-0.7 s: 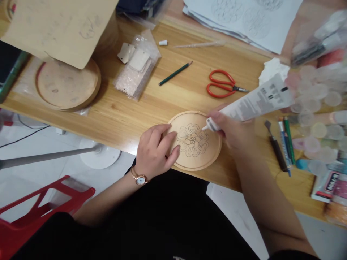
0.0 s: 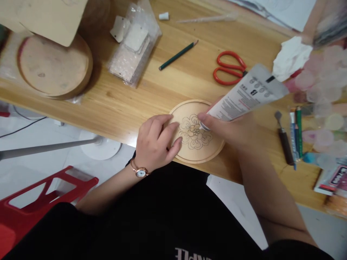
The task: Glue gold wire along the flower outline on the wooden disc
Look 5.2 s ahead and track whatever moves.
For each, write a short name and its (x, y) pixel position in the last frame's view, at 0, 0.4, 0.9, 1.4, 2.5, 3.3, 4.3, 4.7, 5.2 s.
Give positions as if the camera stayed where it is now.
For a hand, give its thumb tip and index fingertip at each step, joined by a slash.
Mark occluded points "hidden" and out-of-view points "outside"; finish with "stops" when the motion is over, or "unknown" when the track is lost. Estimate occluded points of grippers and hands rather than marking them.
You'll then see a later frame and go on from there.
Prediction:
white glue tube: (250, 95) (240, 99) (240, 99) (240, 99) (249, 97) (266, 115) (257, 116) stops
left hand: (180, 138)/(178, 125) (180, 138)/(178, 125) (181, 138)/(178, 125) (181, 138)/(178, 125) (180, 139)/(182, 121) (173, 138)/(180, 123) stops

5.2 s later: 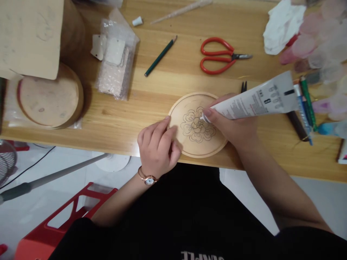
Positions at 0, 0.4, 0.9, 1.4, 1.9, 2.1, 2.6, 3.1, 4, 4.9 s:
white glue tube: (252, 102) (260, 99) (259, 97) (258, 98) (258, 97) (262, 95) (261, 95) (262, 95) (262, 96) (253, 97)
right hand: (200, 110)/(211, 110) (206, 104)/(216, 107) (205, 104)/(217, 107) (205, 105)/(217, 108) (207, 104)/(217, 107) (209, 103)/(218, 108) (210, 103)/(218, 108) (210, 104)/(218, 109) (211, 104)/(222, 112) (209, 105)/(223, 113)

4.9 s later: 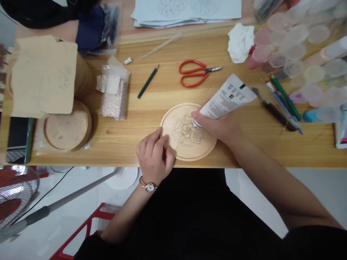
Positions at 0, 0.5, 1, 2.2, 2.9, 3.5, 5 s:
white glue tube: (224, 101) (240, 88) (155, 87) (148, 91) stops
thin gold wire: hidden hidden hidden (220, 85) (208, 85) (202, 82) (198, 82)
left hand: (168, 148)/(169, 138) (181, 147)/(172, 122) (152, 100)/(145, 94) (174, 141)/(171, 124) (184, 143)/(177, 125) (172, 124)/(178, 112) (177, 131)/(178, 129)
right hand: (190, 113)/(204, 117) (213, 87)/(205, 106) (191, 92)/(190, 94) (203, 111)/(203, 116) (194, 114)/(194, 116) (190, 111)/(192, 113) (187, 112)/(189, 114)

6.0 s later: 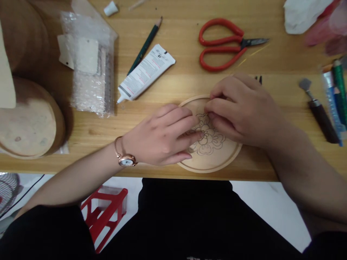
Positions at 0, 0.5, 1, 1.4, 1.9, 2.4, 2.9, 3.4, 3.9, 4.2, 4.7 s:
thin gold wire: (240, 64) (241, 68) (246, 73) (249, 82) (250, 80) (248, 85) (248, 86) (248, 87) (250, 91) stops
right hand: (210, 112)/(209, 113) (212, 113)/(211, 116) (214, 115)/(215, 117) (209, 122)/(212, 123) (206, 125)/(211, 126) (204, 123)/(211, 126) (206, 122)/(209, 122) (207, 121)/(208, 123) (206, 121)/(208, 122) stops

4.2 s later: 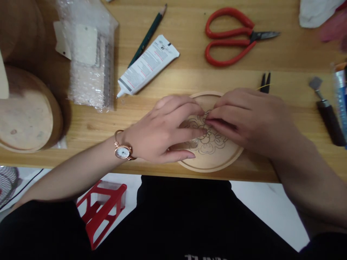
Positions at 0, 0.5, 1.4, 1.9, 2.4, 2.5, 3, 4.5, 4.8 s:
thin gold wire: (259, 88) (259, 88) (261, 92) (264, 91) (266, 92) (266, 92) (266, 92) (261, 88) (266, 92)

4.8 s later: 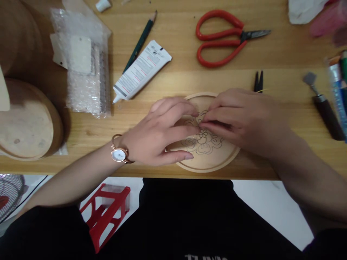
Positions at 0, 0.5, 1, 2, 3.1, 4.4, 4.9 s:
right hand: (202, 121)/(204, 124) (202, 121)/(205, 122) (210, 119)/(206, 120) (209, 121)/(206, 124) (207, 118)/(206, 119) stops

